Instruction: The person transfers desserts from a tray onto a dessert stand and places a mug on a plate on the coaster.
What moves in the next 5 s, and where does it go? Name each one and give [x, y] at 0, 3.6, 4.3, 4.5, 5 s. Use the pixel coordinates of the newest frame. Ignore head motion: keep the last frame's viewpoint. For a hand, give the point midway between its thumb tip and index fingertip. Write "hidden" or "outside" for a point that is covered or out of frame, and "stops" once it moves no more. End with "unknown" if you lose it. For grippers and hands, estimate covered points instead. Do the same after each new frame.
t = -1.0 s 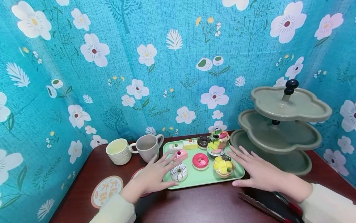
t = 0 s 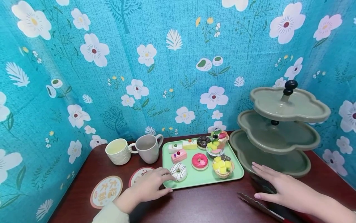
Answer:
metal tongs with red handles: [270, 207] [274, 197] [265, 183] [262, 181] [253, 178]
right hand: [257, 183] [291, 210] [281, 194] [277, 190] [269, 189]

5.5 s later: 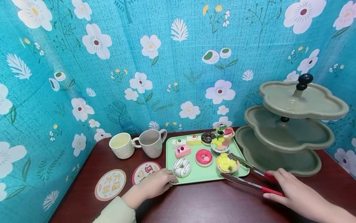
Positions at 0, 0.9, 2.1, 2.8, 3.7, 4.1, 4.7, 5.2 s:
metal tongs with red handles: [254, 177] [251, 174] [255, 171] [269, 167] [277, 158] [277, 154] [273, 152] [270, 150]
yellow fruit tart with chocolate piece: [228, 163] [227, 163] [231, 159] [244, 151] [253, 140] [252, 137] [250, 135] [248, 134]
right hand: [268, 186] [262, 183] [267, 180] [284, 176] [291, 165] [292, 165] [285, 158] [281, 154]

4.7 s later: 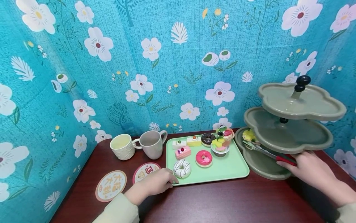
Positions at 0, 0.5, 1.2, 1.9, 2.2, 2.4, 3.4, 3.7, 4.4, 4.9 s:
metal tongs with red handles: [273, 153] [269, 151] [267, 149] [267, 150] [268, 151] [270, 153] [277, 161] [280, 163] [278, 167] [273, 166]
right hand: [285, 158] [280, 155] [278, 151] [279, 153] [281, 155] [281, 157] [292, 167] [297, 171] [294, 175] [289, 177]

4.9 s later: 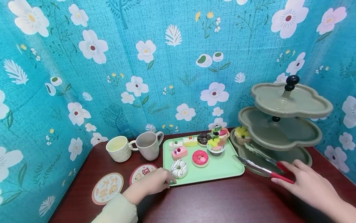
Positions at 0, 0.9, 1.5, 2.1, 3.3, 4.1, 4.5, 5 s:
metal tongs with red handles: [267, 163] [248, 161] [242, 159] [237, 157] [236, 156] [237, 157] [242, 158] [248, 159]
fruit cupcake with white rim: [215, 146] [215, 146] [215, 146] [215, 146] [216, 145] [217, 146] [221, 146] [227, 145]
right hand: [282, 174] [260, 169] [255, 167] [251, 166] [247, 163] [251, 165] [255, 166] [262, 167]

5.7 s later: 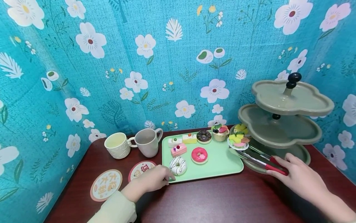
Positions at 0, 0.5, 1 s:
metal tongs with red handles: [261, 159] [272, 163] [285, 166]
fruit cupcake with white rim: [238, 143] [249, 145] [260, 147]
right hand: [276, 168] [288, 171] [303, 174]

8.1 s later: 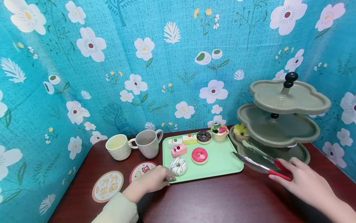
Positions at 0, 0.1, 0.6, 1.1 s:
metal tongs with red handles: [264, 160] [260, 157] [250, 152] [243, 147]
right hand: [279, 170] [276, 168] [263, 160] [255, 154]

